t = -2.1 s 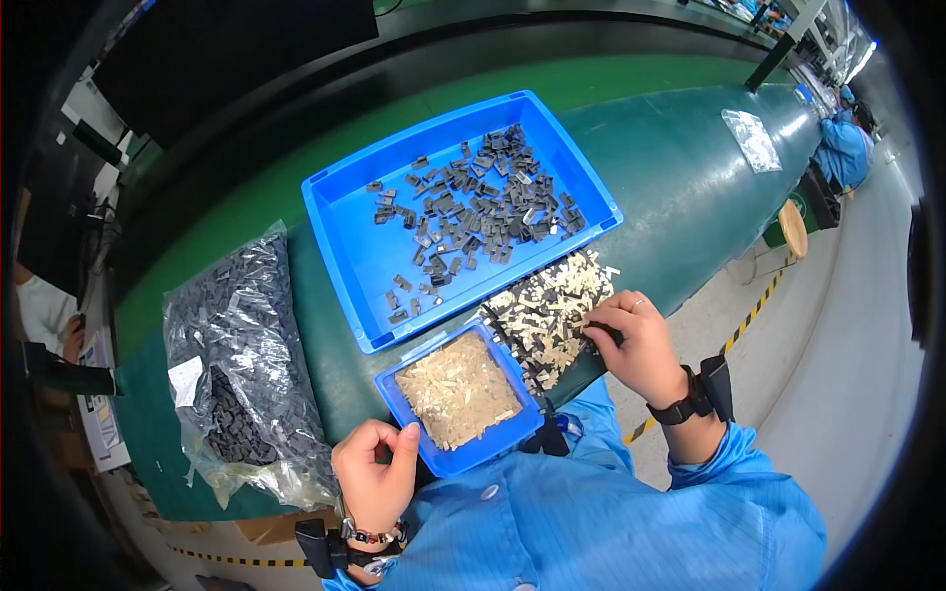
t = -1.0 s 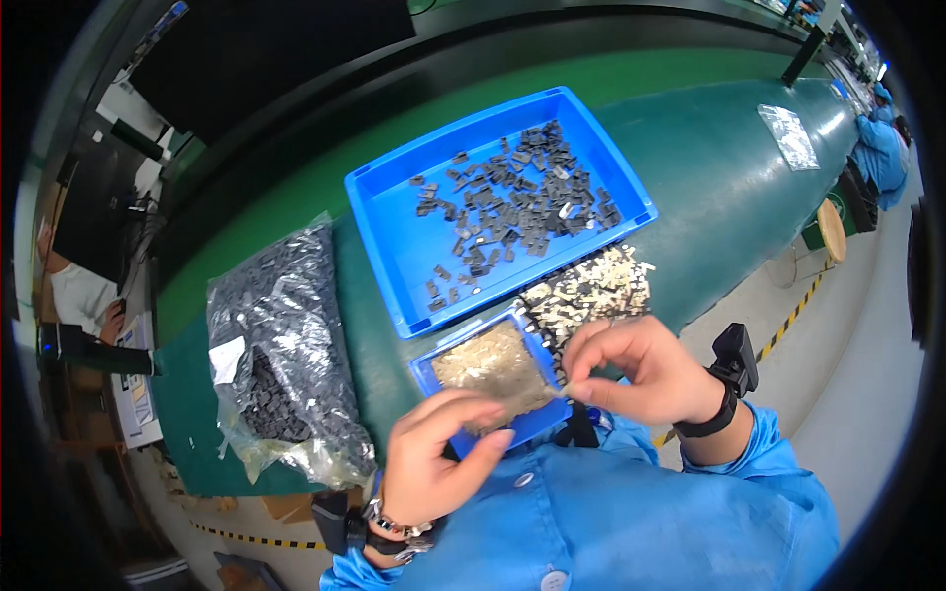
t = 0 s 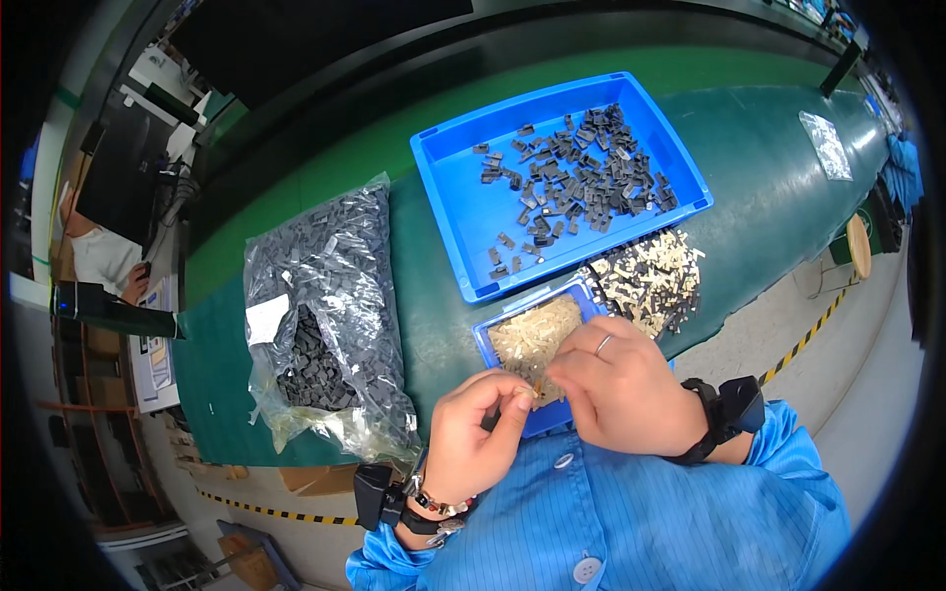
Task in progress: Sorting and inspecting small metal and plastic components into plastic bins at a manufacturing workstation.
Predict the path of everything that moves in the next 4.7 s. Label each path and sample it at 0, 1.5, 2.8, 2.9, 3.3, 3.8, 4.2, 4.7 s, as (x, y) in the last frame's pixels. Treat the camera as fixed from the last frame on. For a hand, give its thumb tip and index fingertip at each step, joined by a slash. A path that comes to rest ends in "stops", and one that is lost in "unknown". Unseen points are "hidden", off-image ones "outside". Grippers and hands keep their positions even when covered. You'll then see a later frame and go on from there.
small black adhesive pad: (545, 377) (585, 379) (615, 347) (614, 343) (603, 354) (554, 383) (566, 398) (595, 365)
left hand: (525, 397)/(526, 394) (511, 387)/(513, 382) (455, 349)/(457, 350) (488, 355)/(487, 353) (527, 383)/(529, 375) (546, 402)/(547, 379) (539, 420)/(537, 394) (323, 382)/(320, 369)
right hand: (562, 387)/(555, 379) (597, 387)/(595, 387) (624, 358)/(626, 356) (625, 352)/(626, 349) (611, 362)/(610, 356) (577, 396)/(569, 381) (579, 404)/(573, 398) (605, 368)/(604, 360)

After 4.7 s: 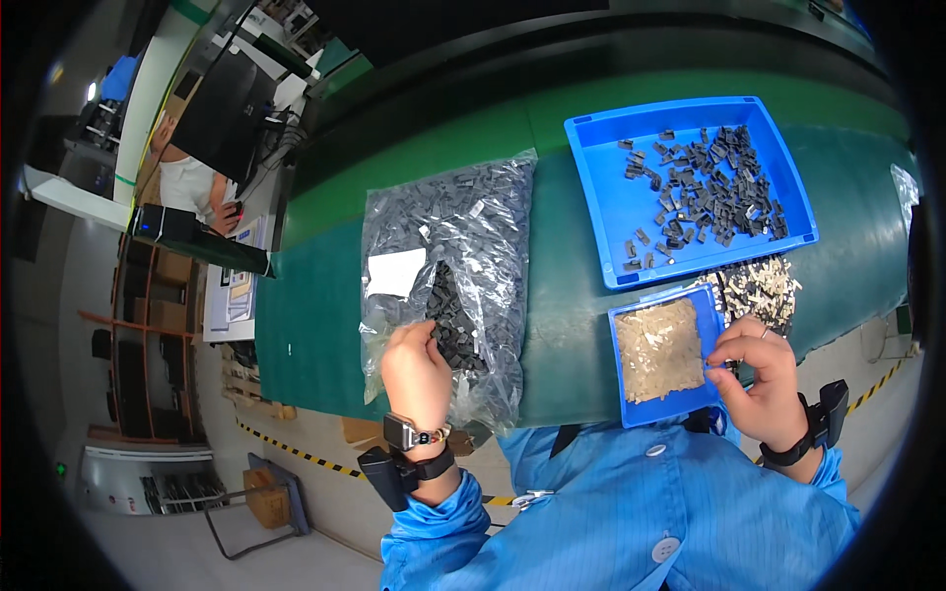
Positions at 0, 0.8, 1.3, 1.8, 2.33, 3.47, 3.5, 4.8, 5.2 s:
small black adhesive pad: (705, 366) (669, 388) (657, 394) stops
dark gray plastic clip: hidden (522, 370) (642, 400) stops
left hand: (430, 340)/(430, 327) (502, 380)/(497, 381) (621, 398)/(597, 413) (622, 400)/(592, 426) stops
right hand: (712, 372)/(715, 363) (676, 396)/(681, 382) (665, 411)/(667, 407) stops

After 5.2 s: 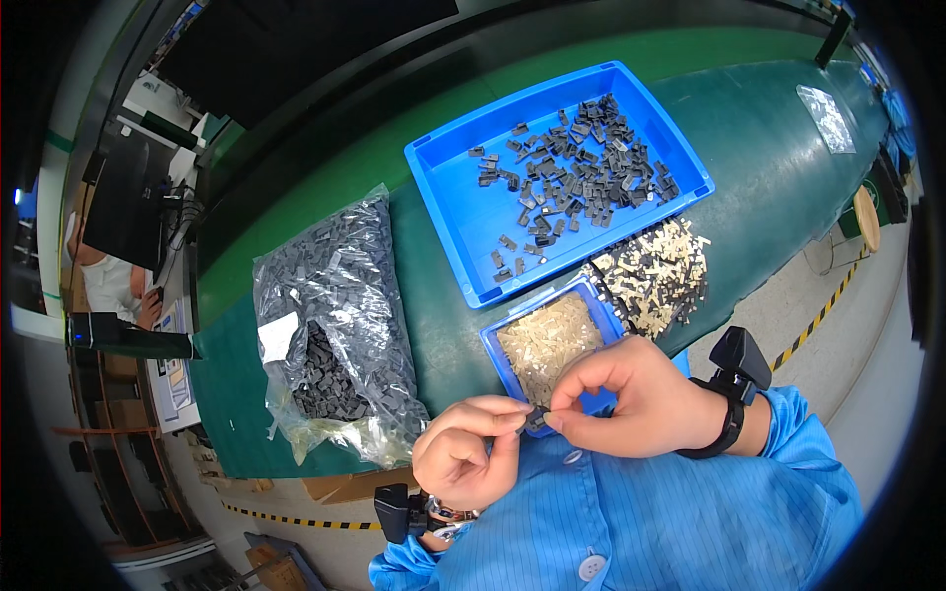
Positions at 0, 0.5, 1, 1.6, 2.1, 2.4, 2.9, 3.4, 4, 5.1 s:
dark gray plastic clip: (535, 420) (534, 433) (538, 430) (548, 408) (581, 265) hidden hidden hidden hidden hidden
small black adhesive pad: hidden hidden hidden hidden hidden hidden hidden (597, 274) (600, 264) (535, 352)
dark gray plastic clip: hidden hidden hidden hidden hidden hidden hidden hidden (347, 386) (526, 390)
left hand: (513, 421)/(478, 455) (520, 430)/(479, 463) (537, 417)/(492, 449) (535, 404)/(500, 442) (470, 394)/(436, 423) (399, 398)/(387, 423) (354, 412)/(337, 388) (351, 406)/(344, 391) (347, 397)/(344, 387) (513, 404)/(507, 388)
right hand: (554, 425)/(559, 422) (549, 438)/(558, 432) (550, 424)/(559, 416) (559, 422)/(547, 398) (586, 284)/(575, 250) (642, 240)/(628, 209) (652, 271)/(651, 268) (606, 278)/(607, 277) (606, 271)/(612, 273) (544, 402)/(529, 359)

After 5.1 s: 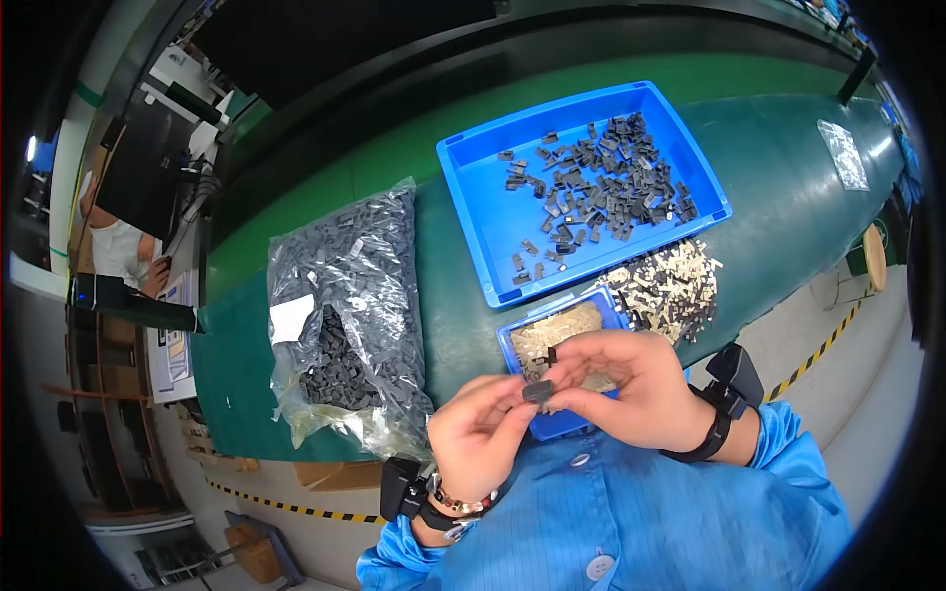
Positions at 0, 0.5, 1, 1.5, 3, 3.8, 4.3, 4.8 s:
small black adhesive pad: (551, 355) (547, 385) (547, 387) (547, 388) (550, 402) hidden hidden hidden
dark gray plastic clip: (538, 392) (536, 394) (537, 394) (538, 395) (542, 420) (543, 423) (567, 325) hidden
left hand: (523, 404)/(519, 388) (515, 402)/(520, 395) (514, 402)/(518, 393) (515, 401)/(519, 394) (523, 415)/(523, 410) (532, 419)/(530, 408) (485, 402)/(482, 390) (328, 386)/(327, 371)
right hand: (555, 404)/(545, 361) (561, 397)/(554, 387) (559, 399)/(553, 389) (560, 397)/(553, 391) (559, 416)/(546, 408) (558, 435)/(538, 417) (576, 338)/(563, 317) (621, 288)/(606, 265)

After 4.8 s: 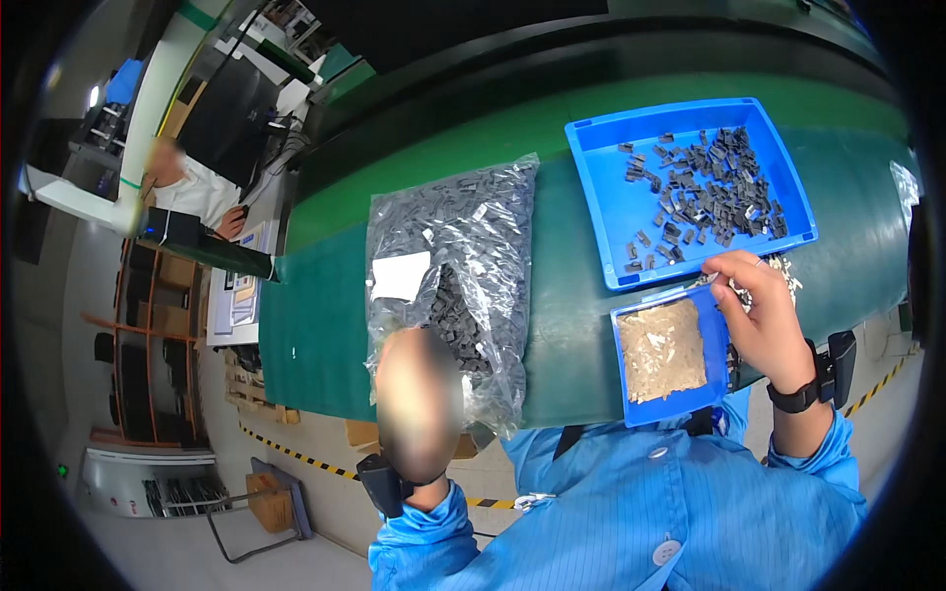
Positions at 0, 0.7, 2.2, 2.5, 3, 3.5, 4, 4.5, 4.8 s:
dark gray plastic clip: hidden (421, 330) (638, 372) (642, 372) (643, 374) (642, 374) (644, 401) (633, 399) (645, 381)
left hand: (418, 347)/(420, 332) (421, 345)/(420, 330) (619, 375)/(623, 369) (620, 376)/(622, 370) (619, 377)/(623, 372) (618, 379)/(620, 372) (629, 398)/(617, 397) (616, 396)/(611, 385) (626, 383)/(619, 367)
right hand: (722, 290)/(713, 266) (741, 332)/(737, 324) (671, 377)/(666, 367) (663, 378)/(656, 367) (662, 383)/(657, 373) (662, 383)/(657, 373) (657, 395)/(646, 401) (642, 423)/(640, 394) (647, 403)/(649, 374)

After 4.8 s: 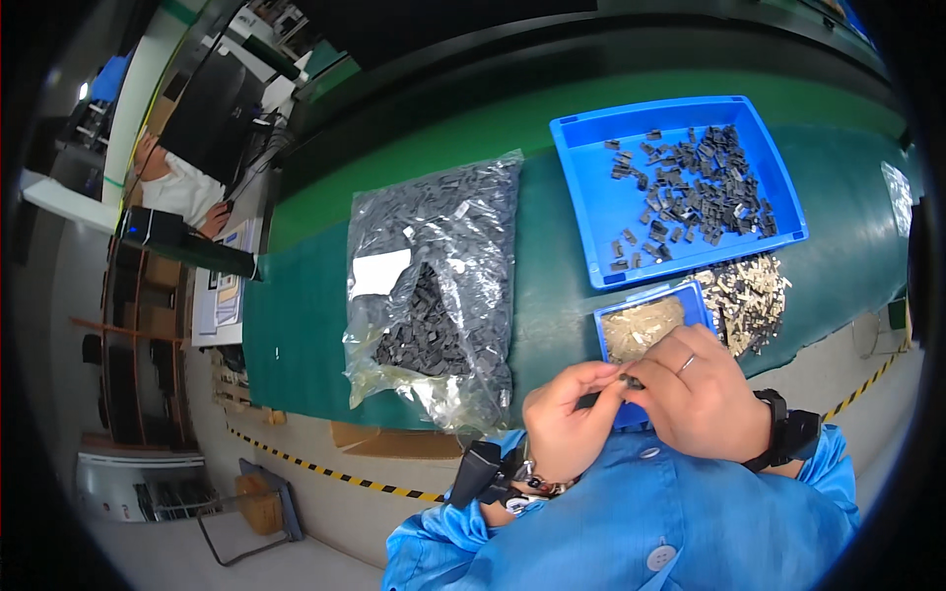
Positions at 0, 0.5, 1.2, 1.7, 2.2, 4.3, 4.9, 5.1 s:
dark gray plastic clip: (631, 381) (676, 242) hidden hidden hidden hidden hidden hidden
dark gray plastic clip: hidden hidden hidden (563, 381) (600, 367) hidden (639, 408) (637, 414)
small black adhesive pad: hidden hidden hidden hidden (713, 315) (654, 385) hidden hidden
left hand: (612, 383)/(603, 367) (517, 362)/(506, 363) (419, 336)/(425, 329) (535, 376)/(542, 374) (588, 378)/(591, 357) (623, 408)/(631, 397) (632, 410)/(630, 396) (630, 412)/(622, 406)
right hand: (633, 404)/(635, 374) (682, 273)/(677, 236) (733, 304)/(729, 284) (722, 321)/(725, 321) (719, 323)/(723, 325) (645, 408)/(648, 398) (664, 406)/(646, 388) (653, 427)/(642, 405)

